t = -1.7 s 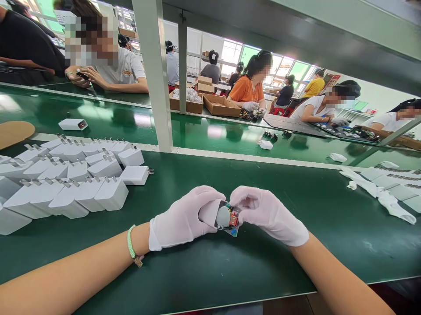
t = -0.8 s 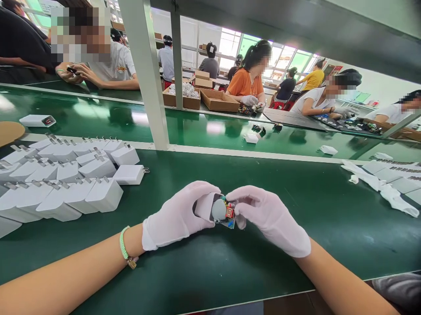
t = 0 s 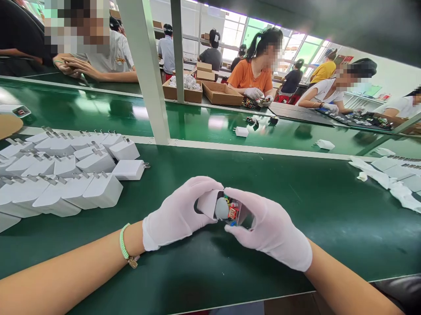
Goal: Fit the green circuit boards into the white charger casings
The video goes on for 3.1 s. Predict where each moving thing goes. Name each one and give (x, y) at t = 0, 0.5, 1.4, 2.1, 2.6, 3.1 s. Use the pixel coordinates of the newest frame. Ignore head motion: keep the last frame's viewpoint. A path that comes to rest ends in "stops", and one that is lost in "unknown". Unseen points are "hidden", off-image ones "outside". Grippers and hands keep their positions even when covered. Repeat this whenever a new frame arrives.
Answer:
white charger casing: (207, 204) (208, 205) hidden hidden hidden (218, 253)
green circuit board with components: (228, 210) (230, 210) hidden hidden hidden (222, 253)

